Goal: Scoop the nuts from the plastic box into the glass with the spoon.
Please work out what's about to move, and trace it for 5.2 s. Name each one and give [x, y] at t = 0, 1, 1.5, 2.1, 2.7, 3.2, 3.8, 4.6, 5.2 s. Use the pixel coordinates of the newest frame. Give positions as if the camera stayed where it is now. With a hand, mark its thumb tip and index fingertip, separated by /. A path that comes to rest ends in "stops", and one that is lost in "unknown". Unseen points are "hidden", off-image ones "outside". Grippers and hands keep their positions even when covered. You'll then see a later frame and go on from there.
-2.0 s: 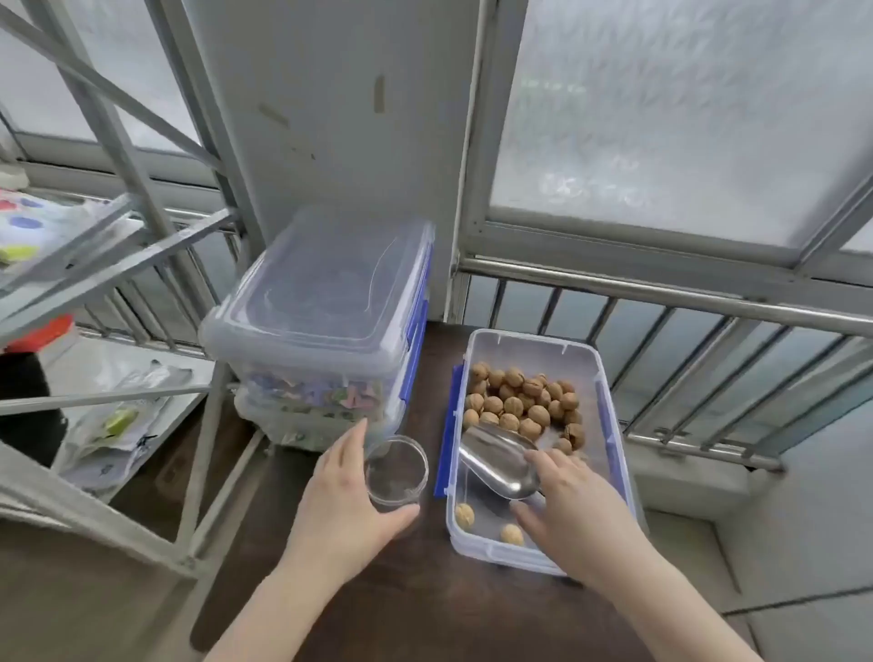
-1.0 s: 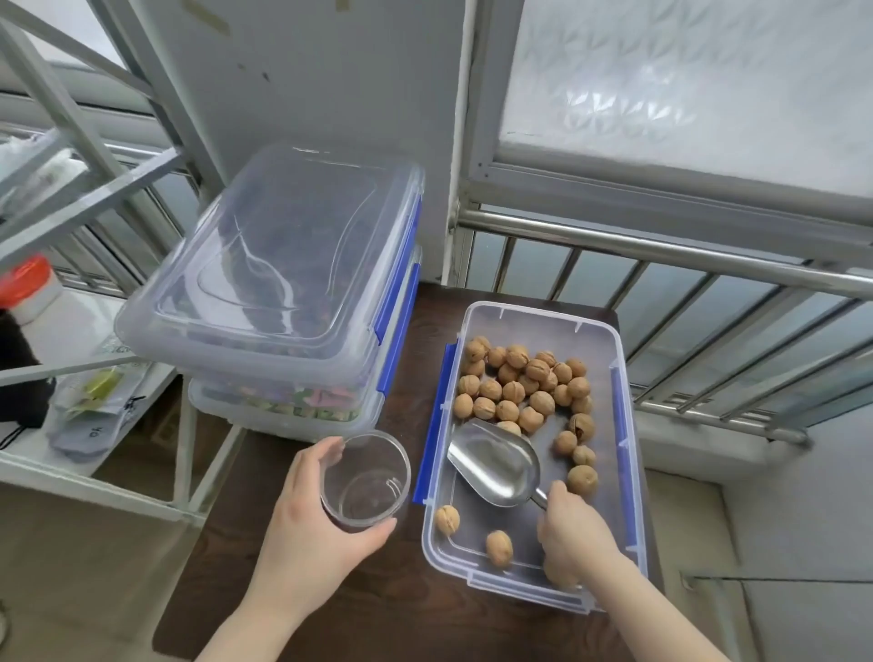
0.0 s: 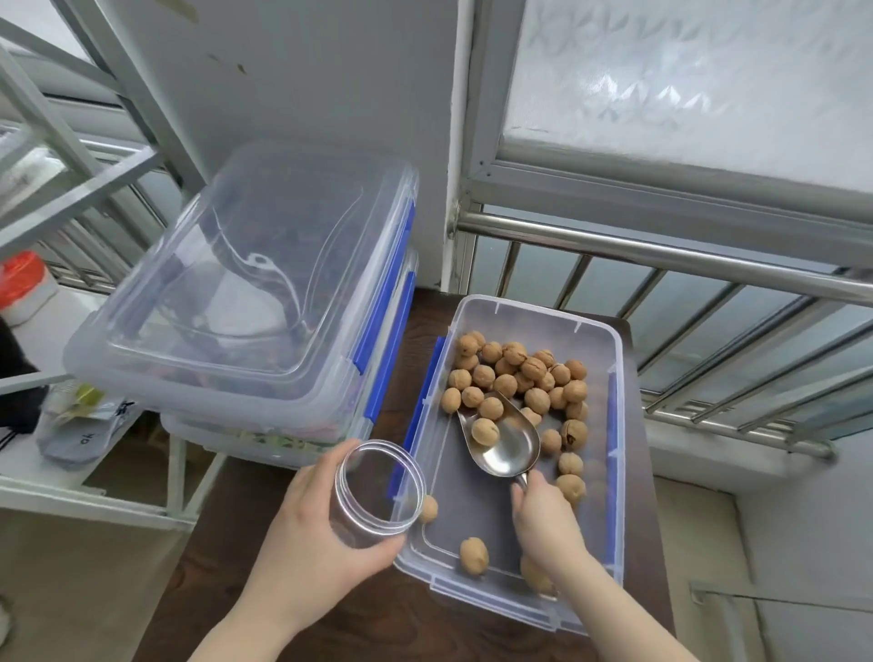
clear plastic cup: [374, 496] [386, 489] [379, 495] [384, 506] [378, 485] [387, 474] [371, 500] [370, 505] [372, 496]
metal scoop: [502, 442] [469, 480] [538, 484] [539, 432] [531, 406] [503, 409] [445, 489] [478, 462] [482, 399]
scooped bunch of walnuts: [487, 420] [458, 499] [355, 524] [362, 530] [360, 507] [368, 498] [361, 517] [358, 516] [360, 505]
left hand: [409, 550]/[370, 440] [418, 533]/[394, 433] [407, 547]/[375, 446] [414, 570]/[384, 460] [414, 539]/[379, 440] [421, 525]/[384, 424] [413, 562]/[381, 458] [407, 567]/[375, 464] [404, 554]/[377, 450]
right hand: [516, 481]/[519, 489] [549, 492]/[590, 506] [589, 521]/[615, 544] [541, 471]/[539, 492] [529, 448]/[532, 462] [531, 467]/[544, 486] [532, 490]/[568, 499] [497, 504]/[503, 524] [482, 436]/[485, 446]

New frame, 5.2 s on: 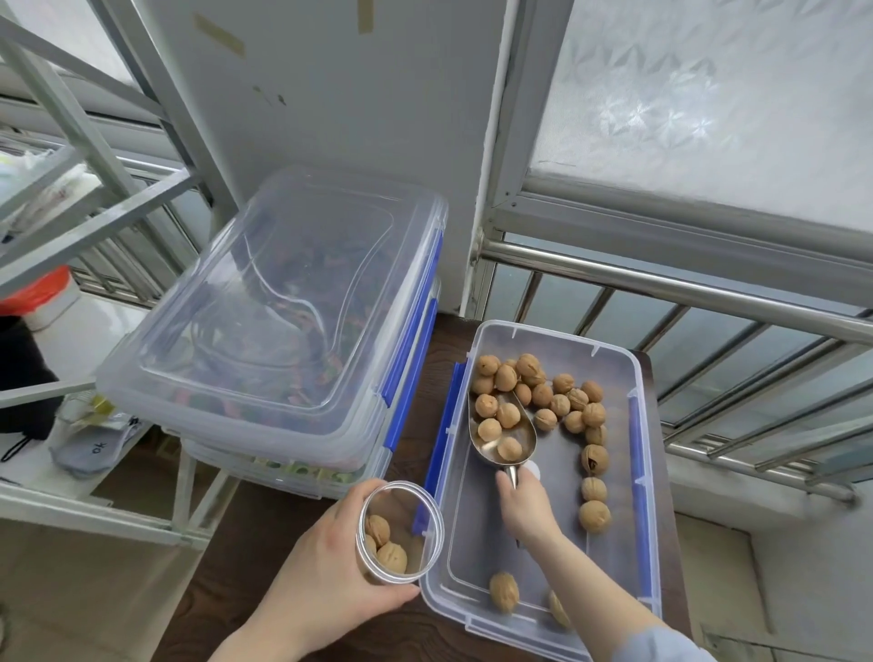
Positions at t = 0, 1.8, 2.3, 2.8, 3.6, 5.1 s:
clear plastic cup: [396, 535] [393, 550] [396, 549] [394, 550] [375, 578] [373, 567]
metal scoop: [502, 431] [578, 585] [583, 481] [575, 459] [445, 584] [577, 508]
left hand: [427, 600]/[402, 487] [423, 621]/[399, 498] [421, 625]/[400, 493] [424, 621]/[396, 490] [424, 629]/[394, 502] [407, 625]/[374, 512]
right hand: [501, 470]/[503, 480] [609, 599]/[606, 599] [580, 539]/[574, 538] [567, 510]/[567, 522] [517, 606]/[535, 612] [609, 540]/[623, 564]

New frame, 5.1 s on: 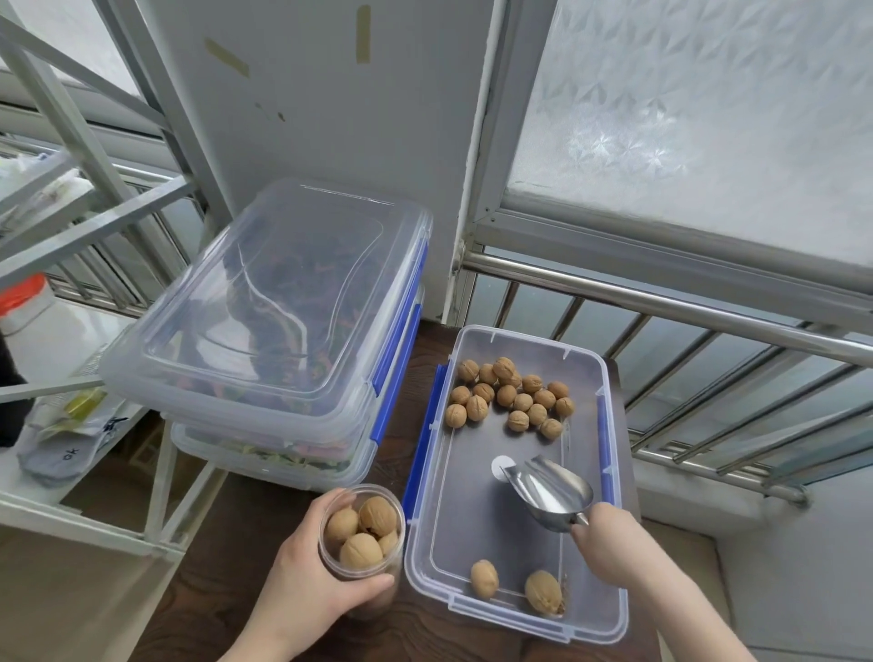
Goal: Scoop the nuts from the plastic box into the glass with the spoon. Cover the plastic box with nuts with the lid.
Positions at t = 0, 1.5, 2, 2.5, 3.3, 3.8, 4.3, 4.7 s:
metal scoop: [550, 493] [426, 536] [457, 527] [519, 473] [517, 460] [521, 454] stops
left hand: [393, 598]/[363, 494] [404, 582]/[377, 483] [393, 594]/[365, 488] [396, 588]/[358, 487] [397, 603]/[352, 501] [353, 548]/[327, 467] [179, 281]/[150, 245] [188, 288]/[177, 302]
right hand: [579, 523]/[591, 542] [491, 551]/[517, 569] [523, 545]/[553, 569] [529, 515]/[538, 544] [512, 511]/[529, 513] [500, 427]/[521, 429] [344, 291]/[394, 286] [343, 298]/[398, 294]

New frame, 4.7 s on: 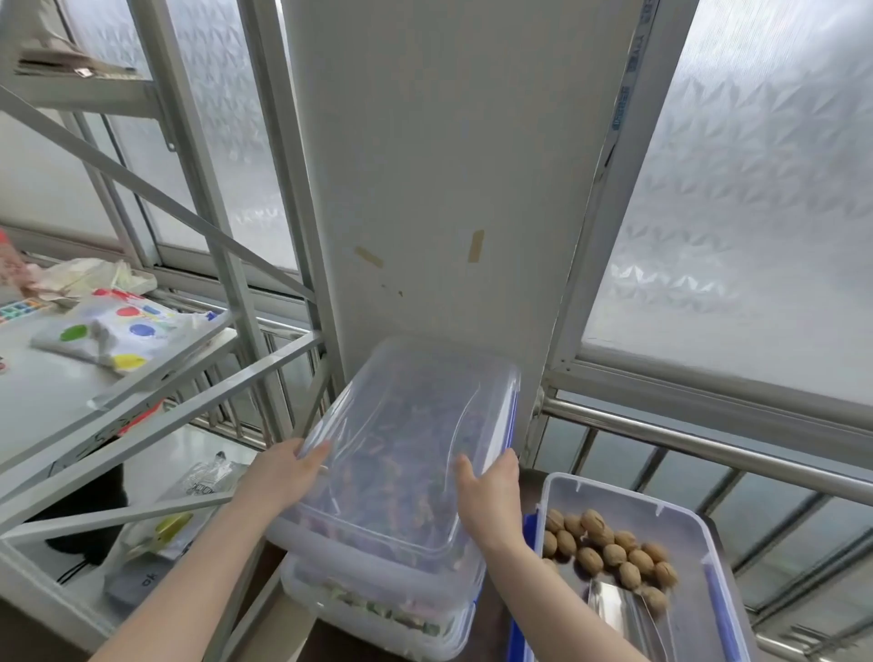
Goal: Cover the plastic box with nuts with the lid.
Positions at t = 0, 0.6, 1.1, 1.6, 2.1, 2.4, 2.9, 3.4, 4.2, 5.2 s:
clear plastic box lid: [402, 444] [408, 446] [642, 518] [681, 658] [643, 659] [639, 655] [639, 656] outside outside outside
left hand: [329, 438]/[312, 447] [334, 433]/[326, 438] [538, 522]/[516, 484] [598, 661]/[554, 616] outside/[514, 629] outside/[516, 625] outside/[517, 626] [567, 618]/[500, 585] [568, 595]/[519, 580] [562, 609]/[516, 572]
right hand: [458, 453]/[501, 447] [475, 453]/[510, 433] [749, 542]/[775, 505] outside/[804, 657] outside/[753, 655] outside/[754, 659] outside/[753, 661] outside [720, 659]/[736, 636] outside/[737, 660]

